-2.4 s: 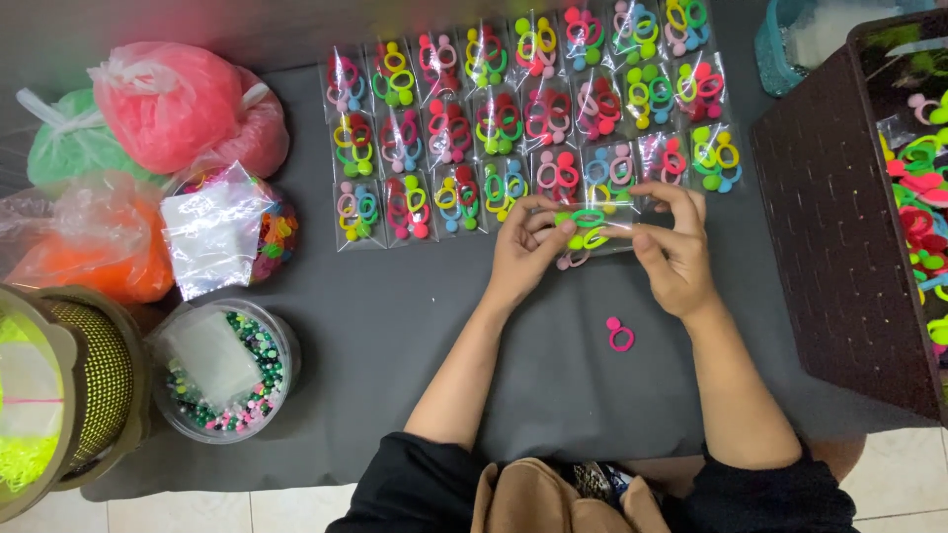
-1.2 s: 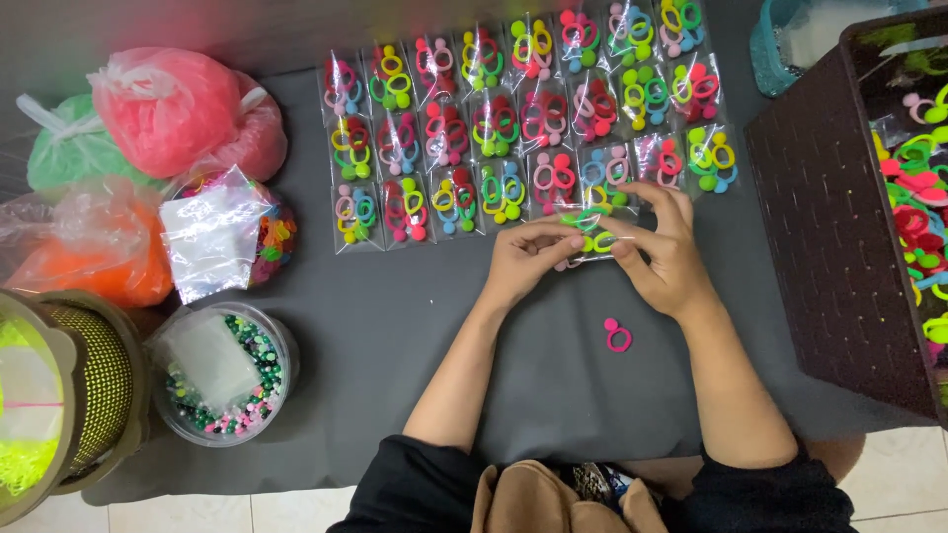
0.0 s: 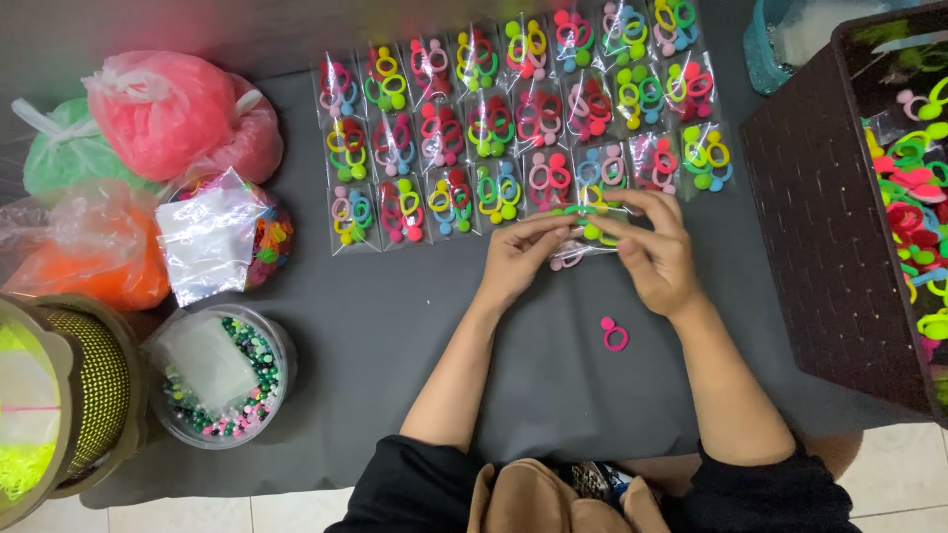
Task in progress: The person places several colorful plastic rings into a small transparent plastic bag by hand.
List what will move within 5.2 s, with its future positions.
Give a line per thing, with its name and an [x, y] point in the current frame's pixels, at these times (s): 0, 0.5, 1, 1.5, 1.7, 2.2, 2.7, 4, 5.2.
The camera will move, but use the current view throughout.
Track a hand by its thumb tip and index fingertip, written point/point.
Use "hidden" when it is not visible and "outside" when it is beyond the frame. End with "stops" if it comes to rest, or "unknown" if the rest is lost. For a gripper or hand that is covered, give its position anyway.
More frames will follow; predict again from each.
small clear plastic bag: [590, 231] [590, 231] [592, 231] [590, 229] [590, 230] [590, 232] [590, 228] [589, 227] [580, 211]
neon yellow plastic ring: [600, 234] [597, 234] [596, 240] [596, 238] [587, 241] [580, 245] [575, 241] [576, 239] [567, 222]
left hand: [569, 232]/[574, 216] [574, 233]/[575, 214] [578, 240]/[575, 215] [581, 246]/[573, 213] [582, 247]/[574, 214] [572, 233]/[571, 214] [563, 226]/[565, 213] [559, 225]/[565, 208] [559, 228]/[552, 197]
right hand: [621, 242]/[589, 216] [629, 230]/[596, 228] [617, 239]/[583, 229] [632, 229]/[591, 229] [622, 238]/[582, 235] [621, 241]/[586, 235] [640, 231]/[591, 239] [637, 225]/[593, 230] [613, 333]/[602, 312]

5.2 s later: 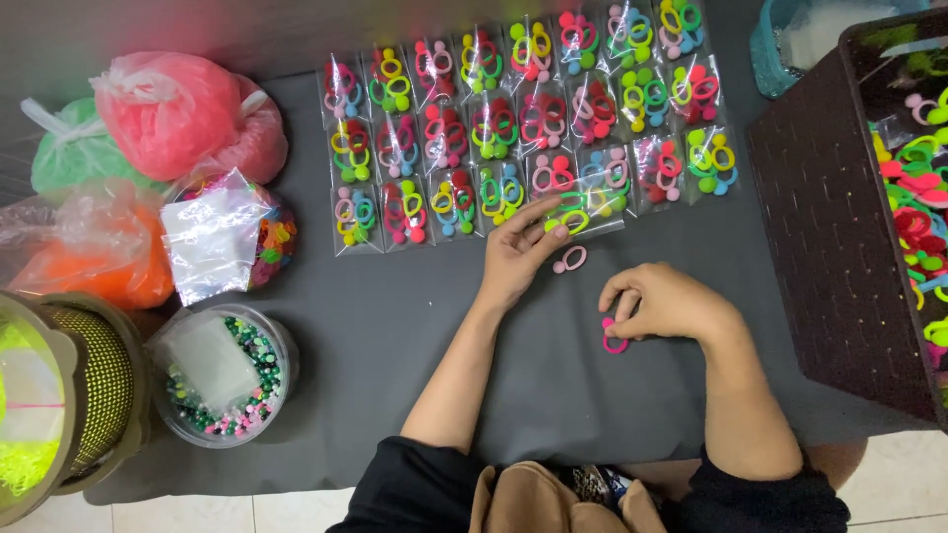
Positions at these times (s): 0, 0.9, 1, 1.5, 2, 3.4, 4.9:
magenta plastic ring: [613, 338] [645, 215] [644, 211] [633, 205] [623, 204] [605, 216] [590, 201]
pale pink plastic ring: [572, 259] [572, 259] [572, 259] [572, 259] [572, 259] [572, 259] [620, 216]
left hand: [563, 230]/[556, 199] [564, 228]/[557, 198] [563, 229]/[558, 199] [564, 229]/[559, 199] [566, 232]/[562, 202] [573, 240]/[580, 214] [559, 228]/[562, 202]
right hand: [616, 336]/[605, 314] [655, 217]/[675, 212] [655, 215]/[675, 214] [645, 206]/[654, 210] [635, 220]/[636, 226] [631, 219]/[632, 225] [619, 217]/[631, 200]

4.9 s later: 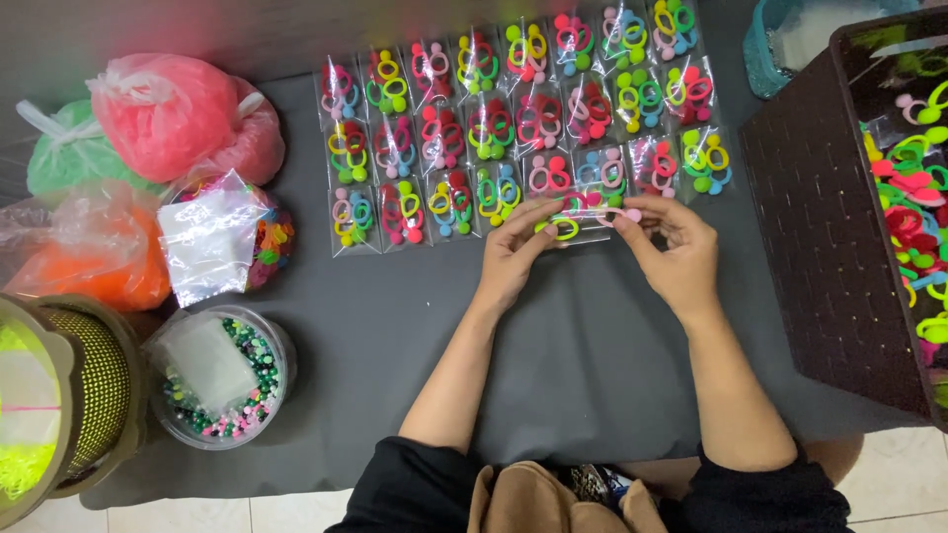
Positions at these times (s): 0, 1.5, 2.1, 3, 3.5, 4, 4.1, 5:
magenta plastic ring: [587, 201] [588, 210] [589, 212] [592, 223] [598, 225] [596, 226] [597, 226] [588, 226]
pale pink plastic ring: [616, 216] [591, 230] [587, 233] [592, 247] [590, 248] [584, 247] stops
left hand: [556, 228]/[559, 202] [561, 234]/[564, 208] [564, 235]/[566, 209] [570, 250]/[572, 215] [572, 253]/[576, 218] [574, 253]/[576, 216] [574, 254]/[576, 216] [578, 245]/[575, 213]
right hand: [616, 217]/[627, 200] [620, 223]/[602, 214] [615, 228]/[594, 213] [601, 256]/[603, 226] [598, 254]/[598, 236] [598, 247]/[591, 239] [601, 245]/[589, 238] [595, 246]/[598, 237]

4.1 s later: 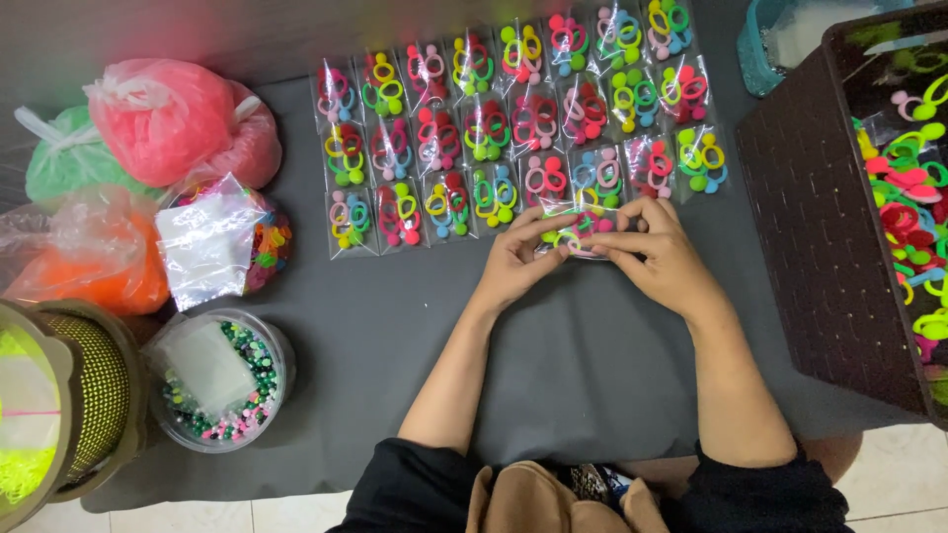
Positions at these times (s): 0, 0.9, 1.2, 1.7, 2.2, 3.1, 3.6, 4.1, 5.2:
small clear plastic bag: [578, 232] [575, 233] [573, 232] [576, 234] [580, 231] [586, 254] [587, 254] [589, 251] [589, 259]
green plastic ring: [560, 218] [560, 216] [558, 216] [561, 219] [561, 217] [570, 245] [570, 245] [570, 244] [571, 264]
neon yellow plastic ring: [558, 237] [557, 237] [555, 237] [558, 239] [558, 237] [579, 270] [580, 268] [580, 266] [594, 273]
magenta plastic ring: [594, 225] [585, 225] [584, 225] [589, 226] [597, 225] [594, 231] [590, 233] [589, 232] [582, 241]
pale pink plastic ring: [582, 246] [579, 245] [581, 244] [583, 245] [586, 243] [598, 257] [598, 255] stops
left hand: [572, 253]/[573, 215] [576, 245]/[572, 212] [572, 243]/[567, 212] [580, 248]/[576, 214] [579, 246]/[571, 212] [583, 255]/[577, 215] [586, 255]/[578, 214] [587, 256]/[577, 215] [601, 300]/[591, 255]
right hand: [598, 244]/[587, 238] [592, 246]/[595, 236] [604, 233]/[602, 221] [601, 232]/[603, 219] [630, 215]/[634, 196] [605, 239]/[613, 212] [602, 237]/[607, 219] [608, 224]/[609, 202] [627, 193]/[608, 208]

